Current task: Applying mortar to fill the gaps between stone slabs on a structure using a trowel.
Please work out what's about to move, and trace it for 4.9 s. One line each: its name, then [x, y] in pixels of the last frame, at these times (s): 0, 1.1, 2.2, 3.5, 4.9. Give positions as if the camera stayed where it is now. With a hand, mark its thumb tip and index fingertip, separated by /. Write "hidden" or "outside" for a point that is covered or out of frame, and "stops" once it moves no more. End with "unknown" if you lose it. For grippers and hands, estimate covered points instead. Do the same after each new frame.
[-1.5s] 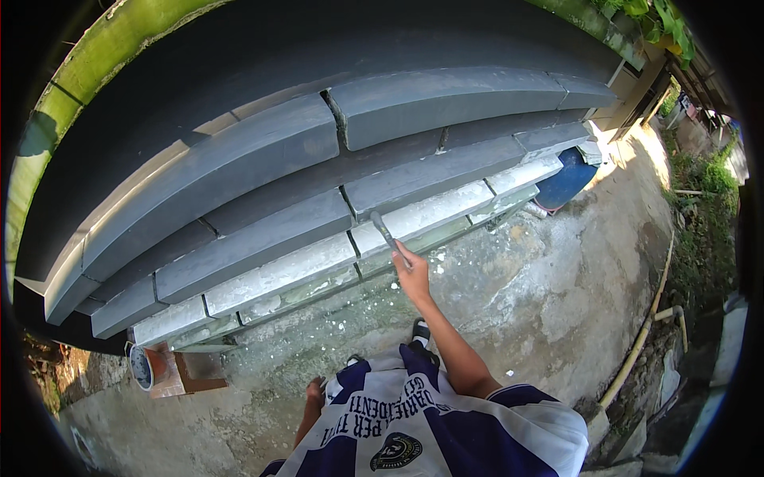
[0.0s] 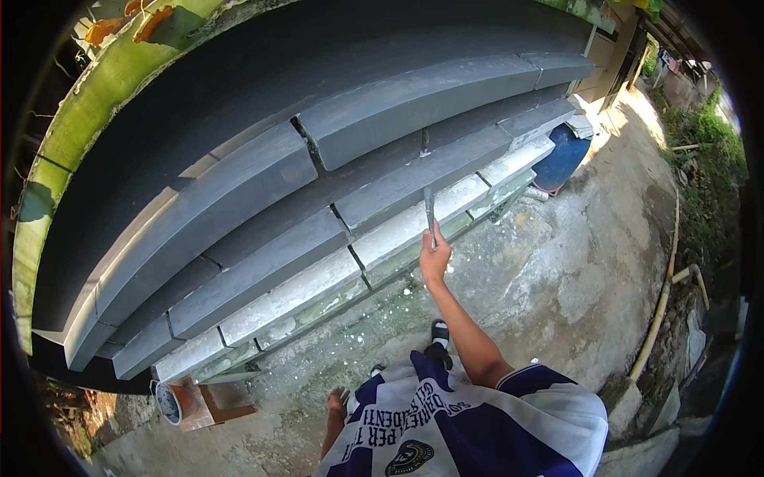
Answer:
gray paintbrush: [430, 215] [409, 239] [486, 181] [414, 212] [396, 226]
left hand: [337, 388]/[337, 383] [352, 401]/[356, 387] [359, 378]/[357, 371] [336, 389]/[338, 383] [334, 388]/[337, 384]
right hand: [426, 233]/[436, 220] [422, 256]/[420, 245] [497, 193]/[501, 187] [415, 239]/[421, 231] [400, 253]/[407, 241]

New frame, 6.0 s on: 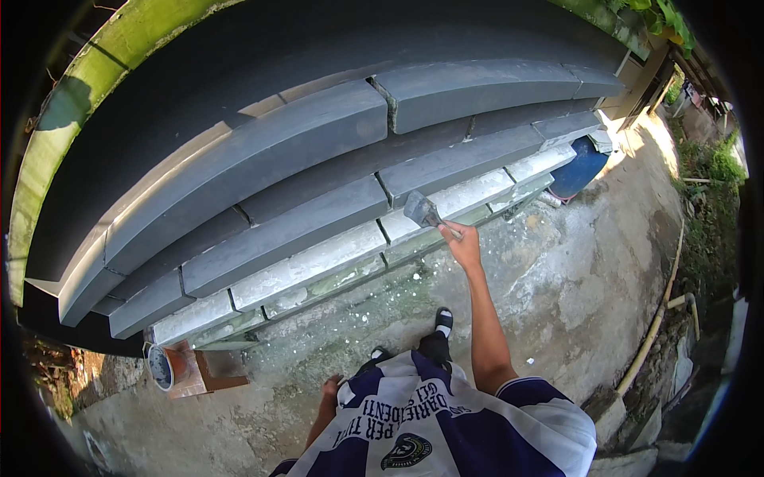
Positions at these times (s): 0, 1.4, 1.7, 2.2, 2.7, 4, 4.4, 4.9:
gray paintbrush: [430, 216] [427, 224] [380, 242] [396, 241] [385, 243] [421, 220] [409, 220] [406, 222]
left hand: [337, 373]/[339, 369] [336, 372]/[337, 367] [336, 373]/[338, 370] [338, 378]/[341, 377] [336, 374]/[339, 371] [351, 378]/[354, 374] stops
right hand: [441, 228]/[445, 221] [421, 243]/[425, 236] [396, 260]/[400, 253] [412, 260]/[416, 249] [407, 265]/[408, 251] [434, 240]/[434, 230] [423, 242]/[423, 232] [426, 237]/[425, 230]

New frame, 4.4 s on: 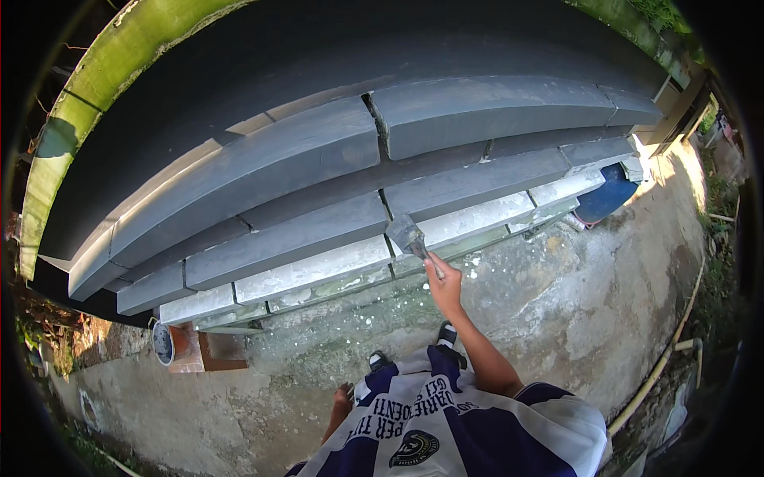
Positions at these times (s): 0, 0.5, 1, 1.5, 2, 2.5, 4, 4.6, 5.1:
gray paintbrush: [413, 242] [410, 243] [472, 220] [492, 231] [547, 192] [543, 201] [533, 191] [532, 201] [496, 224]
left hand: [344, 383]/[347, 381] [346, 383]/[348, 381] [349, 391]/[349, 380] [337, 367]/[339, 362] [355, 384]/[353, 378] [362, 360]/[364, 359] [334, 378]/[335, 368] [363, 370]/[366, 364] [365, 366]/[363, 364]
right hand: [424, 266]/[426, 255] [428, 262]/[430, 253] [463, 252]/[472, 242] [492, 251]/[496, 241] [541, 207]/[547, 201] [546, 223]/[547, 216] [529, 212]/[537, 207] [547, 220]/[548, 213] [508, 248]/[511, 237]

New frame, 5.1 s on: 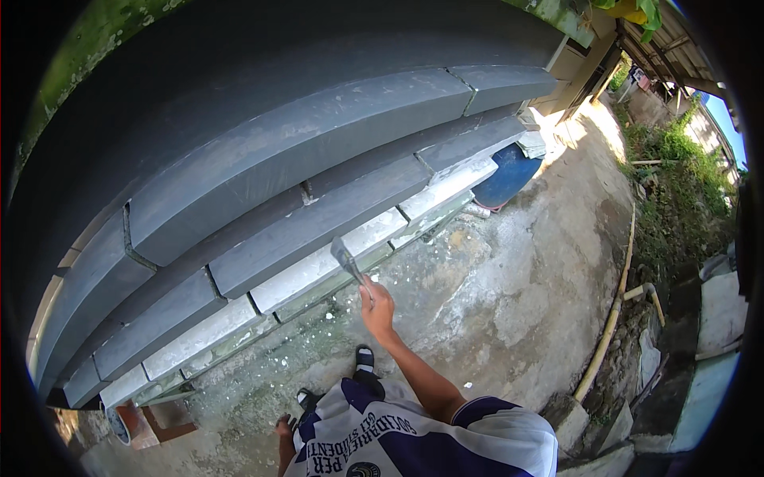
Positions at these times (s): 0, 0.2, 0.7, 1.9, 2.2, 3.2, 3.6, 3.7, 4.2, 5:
gray paintbrush: [350, 264] [312, 301] [431, 213] [336, 365] [373, 365] [453, 339] [453, 344] [452, 338] [450, 235] [263, 403]
left hand: [284, 414]/[283, 411] [280, 408]/[280, 406] [274, 429]/[272, 427] [261, 376]/[242, 355] [289, 316]/[266, 298] [403, 237]/[394, 220] [423, 254]/[425, 238] [414, 270]/[413, 254] [287, 410]/[283, 408] outside
right hand: [368, 286]/[371, 274] [348, 314]/[342, 302] [430, 235]/[436, 229] [347, 386]/[351, 379] [383, 390]/[387, 383] [460, 359]/[462, 354] [460, 360]/[462, 356] [461, 355]/[463, 351] [457, 263]/[462, 252] [276, 404]/[278, 398]

